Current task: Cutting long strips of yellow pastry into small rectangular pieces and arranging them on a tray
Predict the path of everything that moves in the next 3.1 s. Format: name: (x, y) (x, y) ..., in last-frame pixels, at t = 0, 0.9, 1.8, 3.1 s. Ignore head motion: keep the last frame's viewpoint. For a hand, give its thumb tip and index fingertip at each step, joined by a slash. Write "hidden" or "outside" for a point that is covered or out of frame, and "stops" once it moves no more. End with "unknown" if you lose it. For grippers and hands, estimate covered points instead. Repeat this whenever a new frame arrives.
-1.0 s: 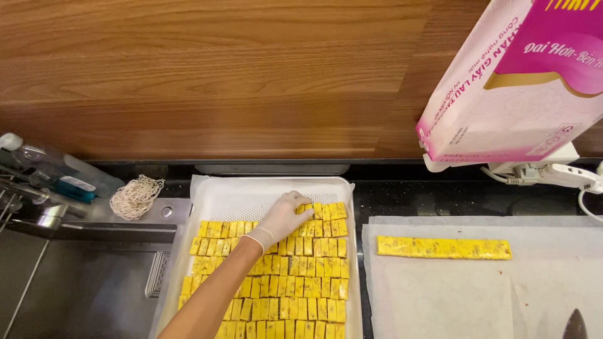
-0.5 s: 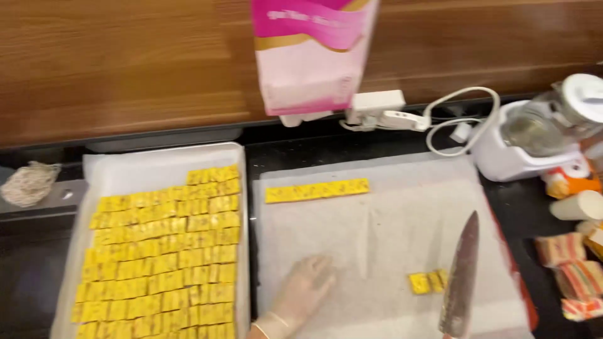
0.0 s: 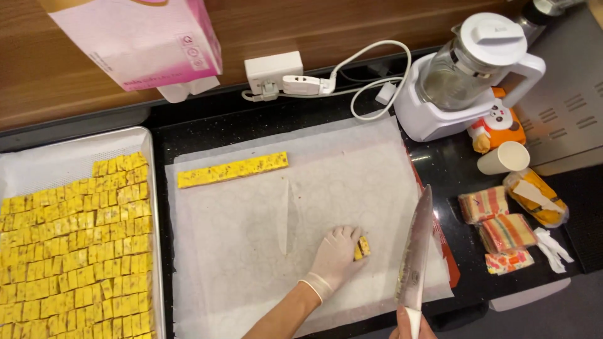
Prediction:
left hand: (367, 259)/(359, 233) (368, 259)/(365, 238) (365, 263)/(358, 235) (371, 270)/(366, 232)
right hand: (398, 309)/(393, 312) (400, 297)/(391, 302) stops

